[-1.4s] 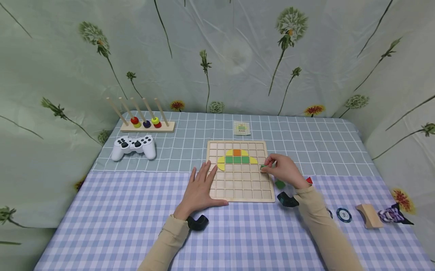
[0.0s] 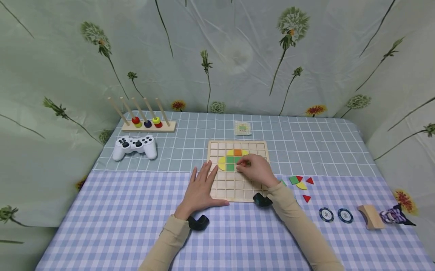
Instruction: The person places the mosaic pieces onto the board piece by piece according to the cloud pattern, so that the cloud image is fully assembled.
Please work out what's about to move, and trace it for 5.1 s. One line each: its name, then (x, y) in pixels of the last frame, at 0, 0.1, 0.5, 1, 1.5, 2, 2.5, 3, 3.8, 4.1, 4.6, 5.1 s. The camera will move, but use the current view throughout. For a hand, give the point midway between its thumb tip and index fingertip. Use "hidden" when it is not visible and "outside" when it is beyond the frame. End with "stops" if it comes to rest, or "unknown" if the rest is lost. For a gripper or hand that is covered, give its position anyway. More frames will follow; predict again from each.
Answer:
green square tile: (281, 184) (281, 184) (281, 184) (281, 184) (280, 183) (255, 171) (239, 168) stops
right hand: (235, 168) (243, 168) (272, 175) (279, 186) (281, 185) (254, 173) (239, 167) (237, 167) (263, 169) (285, 172) (293, 181) (293, 183)

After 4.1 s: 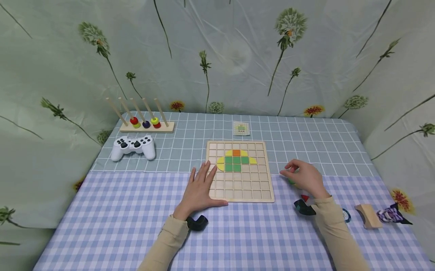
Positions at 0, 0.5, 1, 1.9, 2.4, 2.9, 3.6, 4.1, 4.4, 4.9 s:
green square tile: (292, 181) (292, 180) (292, 179) (284, 182) (275, 174) (249, 167) (245, 168) stops
right hand: (283, 172) (291, 180) (291, 182) (284, 184) (275, 176) (250, 168) (246, 168) (274, 173) (294, 180) (301, 191)

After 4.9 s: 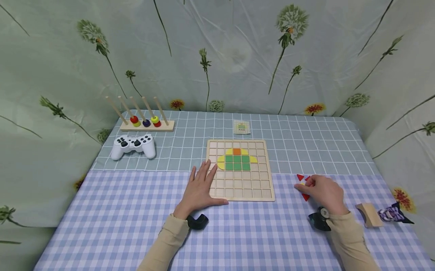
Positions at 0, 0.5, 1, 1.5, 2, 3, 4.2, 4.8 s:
yellow quarter-circle tile: (300, 186) (299, 184) (291, 180) (262, 167) (253, 166) stops
red triangle tile: (300, 177) (300, 177) (300, 177) (300, 177) (300, 177) (300, 177) (296, 176) (245, 172)
right hand: (302, 190) (296, 187) (286, 181) (262, 170) (252, 168) (260, 167) (293, 178) (243, 175)

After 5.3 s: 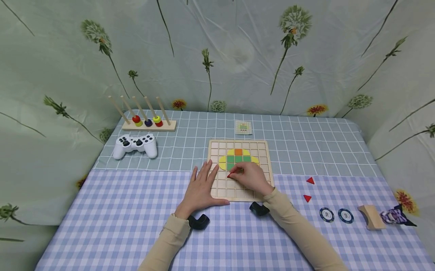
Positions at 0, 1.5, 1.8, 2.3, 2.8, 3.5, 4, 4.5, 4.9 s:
red triangle tile: (307, 198) hidden (308, 197) (305, 195) (266, 180) (239, 177) stops
right hand: (228, 176) (298, 192) (305, 201) (302, 198) (265, 183) (237, 177) (241, 178) (288, 173) (308, 182)

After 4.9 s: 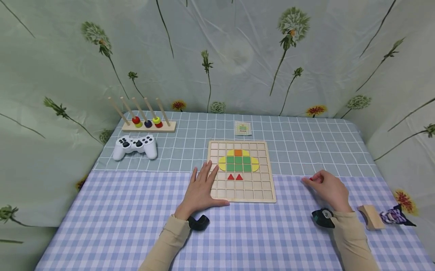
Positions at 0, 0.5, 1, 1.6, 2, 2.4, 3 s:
red triangle tile: (312, 179) (311, 178) (299, 178) (260, 175) (249, 177) (247, 178) hidden
right hand: (308, 182) (309, 183) (297, 180) (258, 178) (246, 178) (244, 177) unknown

